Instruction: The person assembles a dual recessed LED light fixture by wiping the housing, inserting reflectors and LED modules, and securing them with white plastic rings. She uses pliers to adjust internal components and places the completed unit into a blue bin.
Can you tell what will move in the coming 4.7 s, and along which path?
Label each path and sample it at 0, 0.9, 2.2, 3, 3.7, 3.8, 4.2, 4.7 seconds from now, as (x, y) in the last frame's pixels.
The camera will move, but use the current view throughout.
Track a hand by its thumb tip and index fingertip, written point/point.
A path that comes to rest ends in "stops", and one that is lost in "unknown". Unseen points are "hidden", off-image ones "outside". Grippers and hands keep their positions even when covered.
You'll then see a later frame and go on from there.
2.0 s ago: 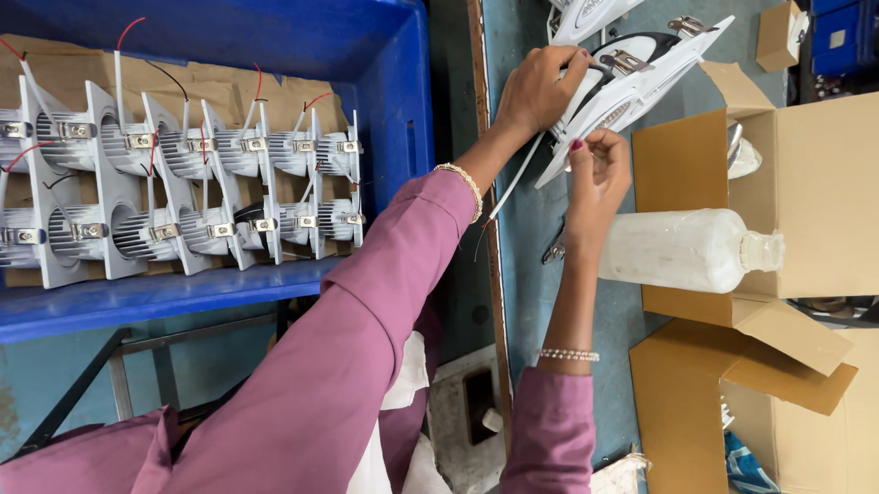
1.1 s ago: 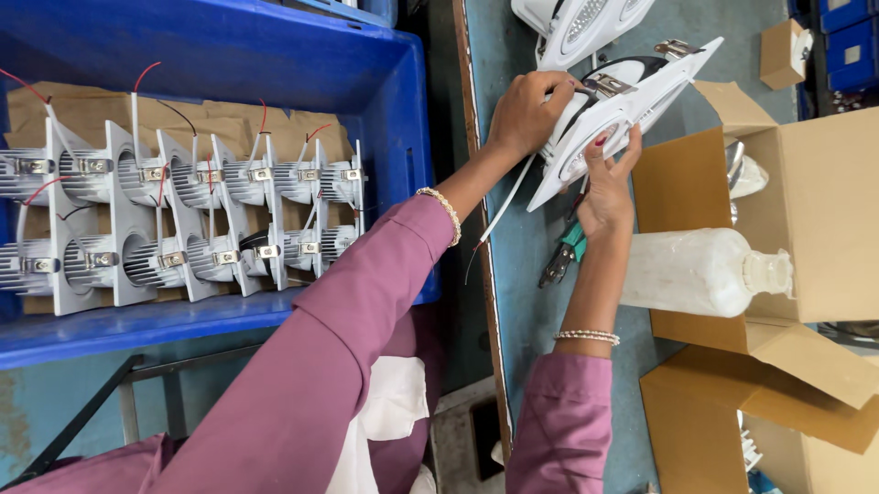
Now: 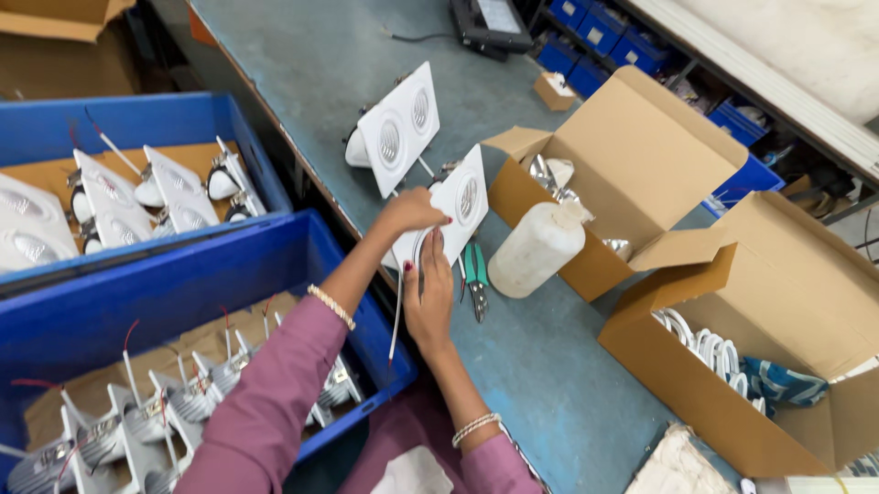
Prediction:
white plastic ring: (427, 248) (434, 254) (431, 252) (432, 249) (436, 252) (437, 253) stops
left hand: (462, 220)/(435, 205) (457, 218)/(440, 216) (446, 214)/(426, 217) (441, 212)/(411, 213) (440, 214)/(410, 212) (441, 213)/(409, 212) (443, 213)/(413, 212) (443, 214)/(420, 216)
right hand: (411, 264)/(430, 234) (427, 291)/(430, 268) (416, 255)/(451, 226) (408, 257)/(454, 229) (411, 257)/(457, 233) (410, 256)/(456, 232) (408, 257)/(458, 231) (420, 256)/(463, 234)

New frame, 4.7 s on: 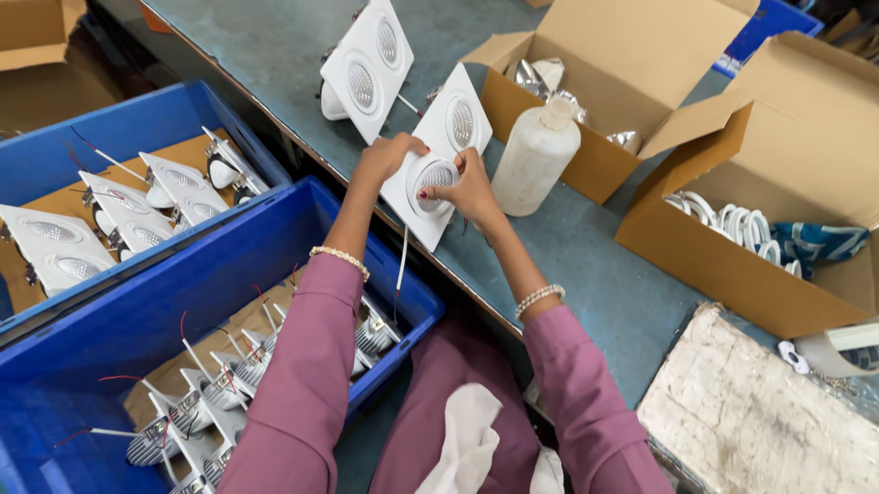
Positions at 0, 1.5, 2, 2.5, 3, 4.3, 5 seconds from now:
white dual recessed light fixture: (441, 155) (443, 158) (442, 160) (438, 155) (436, 155) (446, 177) (446, 174)
white plastic ring: (434, 185) (572, 259) (742, 225) stops
left hand: (428, 145)/(410, 154) (419, 148)/(409, 164) (412, 152)/(415, 160) (406, 150)/(410, 159) (404, 149)/(408, 162) (424, 172)/(429, 180) (417, 179)/(427, 180)
right hand: (416, 193)/(455, 162) (580, 243)/(572, 247) (793, 216)/(796, 208) (414, 212)/(439, 164) (414, 209)/(432, 169) (535, 93)/(526, 66) (656, 2)/outside

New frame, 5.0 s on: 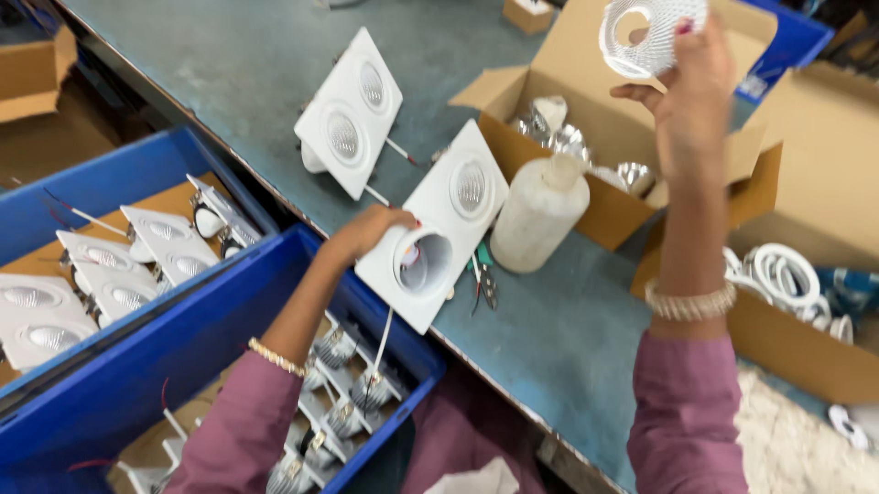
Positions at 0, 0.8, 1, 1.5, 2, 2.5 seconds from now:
silver faceted reflector: (651, 33) (423, 267) (419, 265) (421, 260) stops
left hand: (409, 230)/(420, 229) (407, 214)/(395, 222) stops
right hand: (674, 36)/(651, 19) (417, 283)/(443, 246) (404, 292)/(442, 243) (398, 282)/(444, 244) (397, 276)/(447, 244) (399, 271)/(443, 248)

